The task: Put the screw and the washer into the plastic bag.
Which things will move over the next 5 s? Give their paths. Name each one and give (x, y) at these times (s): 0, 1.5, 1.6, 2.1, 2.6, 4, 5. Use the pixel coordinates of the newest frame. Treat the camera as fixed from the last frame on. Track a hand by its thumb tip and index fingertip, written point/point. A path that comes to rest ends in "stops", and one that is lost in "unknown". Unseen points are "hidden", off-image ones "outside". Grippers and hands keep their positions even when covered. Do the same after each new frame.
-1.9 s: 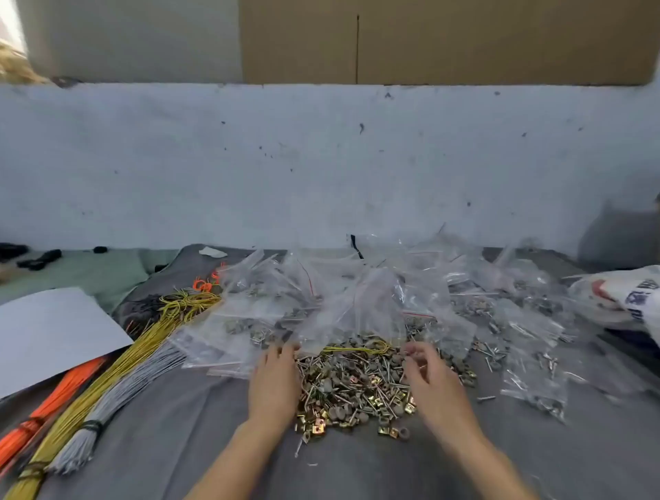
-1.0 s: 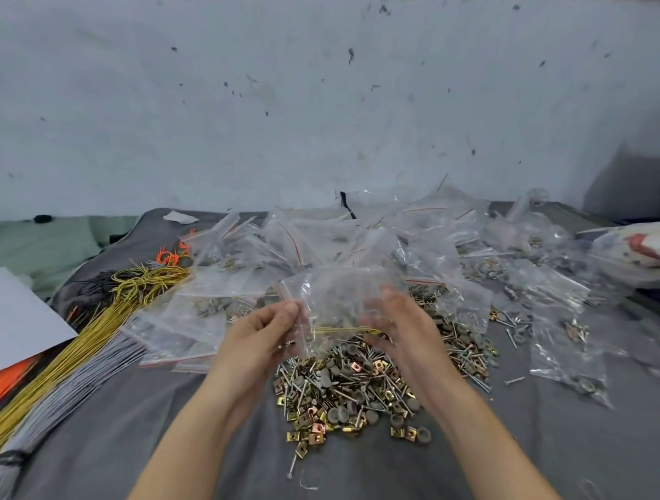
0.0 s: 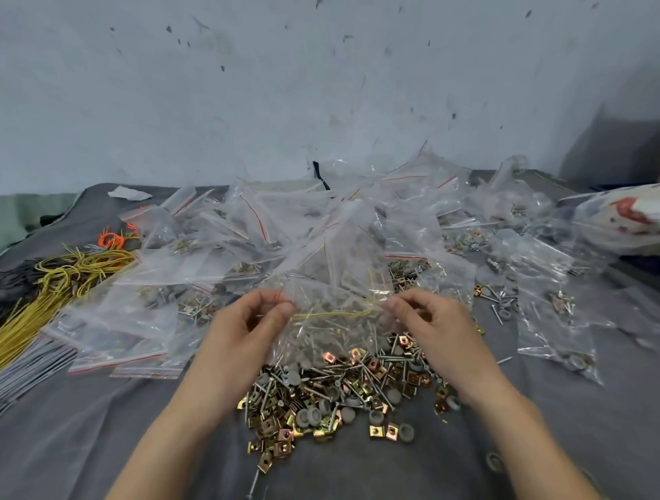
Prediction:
clear zip bag with red stripe: (335, 325) (328, 296) (333, 290) (354, 284) (333, 337) (377, 313) (365, 322)
left hand: (287, 306)/(295, 311) (313, 289)/(319, 289) (306, 287)/(299, 280) (336, 301)/(345, 294) (354, 360)/(352, 331) (328, 364)/(331, 344) (348, 304)/(346, 270)
right hand: (390, 300)/(382, 310) (327, 323)/(330, 295) (335, 321)/(334, 297) (339, 327)/(373, 273) (321, 373)/(345, 285) (360, 318)/(376, 283) (352, 337)/(370, 285)

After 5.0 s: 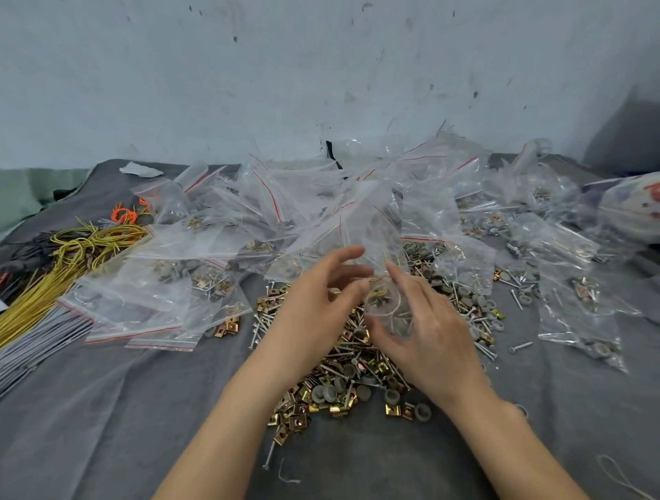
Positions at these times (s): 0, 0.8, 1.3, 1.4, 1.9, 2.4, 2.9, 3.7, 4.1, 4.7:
left hand: (367, 282)/(366, 247) (315, 360)/(321, 346) (298, 288)/(313, 294) (302, 287)/(314, 284) (379, 288)/(385, 264) (323, 337)/(328, 320) (318, 326)/(322, 310) (354, 286)/(359, 274) (312, 269)/(324, 259) (337, 312)/(338, 301)
right hand: (369, 315)/(388, 264) (374, 317)/(387, 267) (377, 317)/(387, 267) (377, 317)/(388, 267) (379, 318)/(389, 267) (384, 315)/(394, 262) (381, 320)/(400, 257) (374, 324)/(388, 260) (381, 316)/(394, 258) (383, 318)/(394, 261)

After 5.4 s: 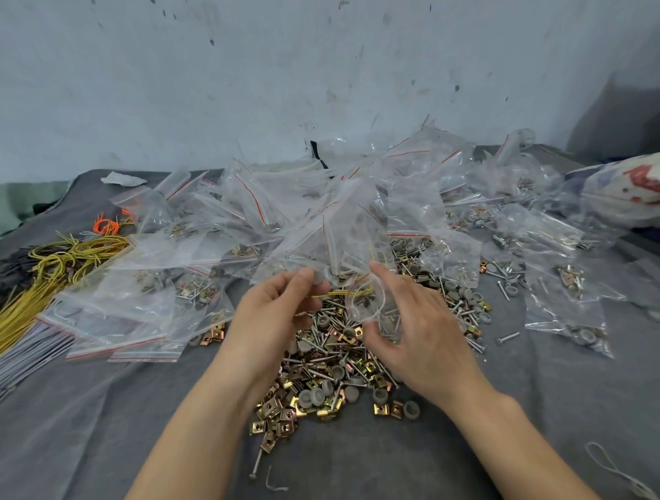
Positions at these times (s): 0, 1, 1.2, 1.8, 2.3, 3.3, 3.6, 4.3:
left hand: (310, 273)/(323, 278) (318, 310)/(321, 294) (330, 316)/(332, 297) (336, 269)/(340, 266) (300, 259)/(307, 242) (306, 278)/(309, 295) (366, 277)/(371, 282) (290, 295)/(294, 282)
right hand: (365, 319)/(370, 262) (366, 316)/(373, 259) (367, 315)/(374, 259) (366, 311)/(376, 258) (371, 308)/(380, 253) stops

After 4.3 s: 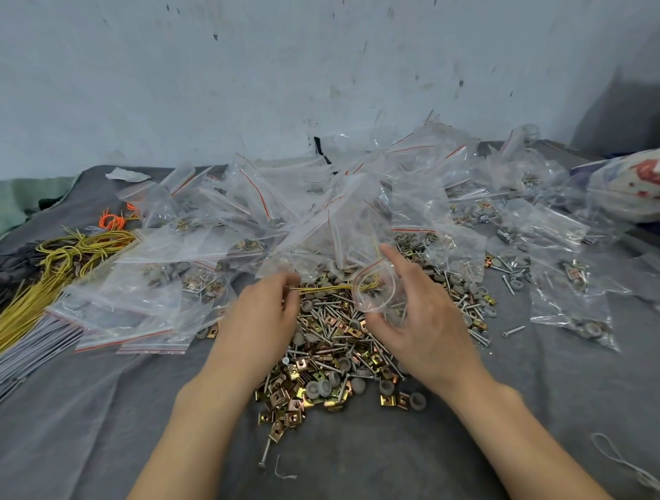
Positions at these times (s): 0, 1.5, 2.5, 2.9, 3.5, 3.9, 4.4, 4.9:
clear zip bag with red stripe: (376, 289) (445, 264) (389, 268) (418, 260) (395, 271) (385, 277) (380, 279) (376, 281)
silver screw: hidden hidden hidden hidden hidden hidden (306, 265) (354, 266)
left hand: (296, 288)/(300, 275) (306, 243)/(306, 244) (339, 231)/(345, 218) (321, 312)/(322, 300) (328, 332)/(332, 328) (295, 309)/(296, 308) (293, 269)/(313, 256) (340, 259)/(352, 252)
right hand: (366, 308)/(382, 246) (438, 235)/(452, 204) (369, 287)/(392, 223) (396, 266)/(422, 210) (386, 289)/(398, 230) (377, 295)/(386, 237) (370, 296)/(386, 233) (367, 300)/(383, 233)

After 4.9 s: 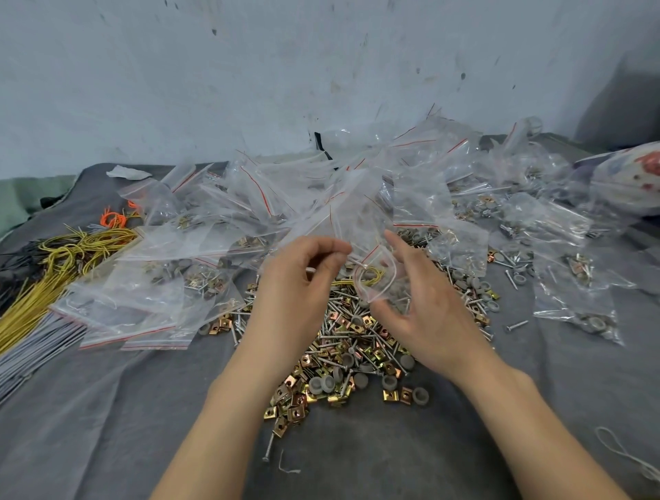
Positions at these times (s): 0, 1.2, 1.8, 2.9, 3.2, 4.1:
left hand: (342, 254)/(354, 247) (336, 306)/(324, 300) (317, 257)/(323, 261) (337, 311)/(336, 297) (334, 312)/(335, 306) (302, 262)/(305, 256)

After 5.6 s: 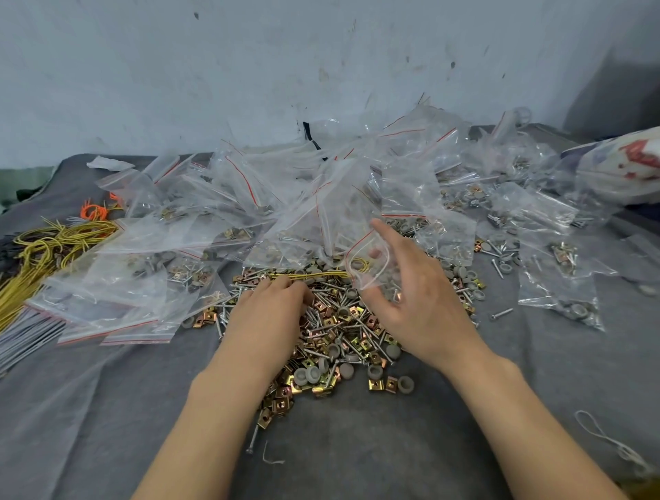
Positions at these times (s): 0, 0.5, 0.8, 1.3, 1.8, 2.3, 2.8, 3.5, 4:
silver screw: hidden hidden (315, 266) (358, 247) hidden hidden hidden hidden hidden
left hand: (303, 296)/(315, 284) (306, 268)/(311, 266) (307, 270)/(324, 262) (344, 243)/(356, 231) (298, 277)/(310, 266) (307, 303)/(317, 297) (299, 301)/(315, 295) (299, 272)/(311, 262) (295, 253)/(304, 256)

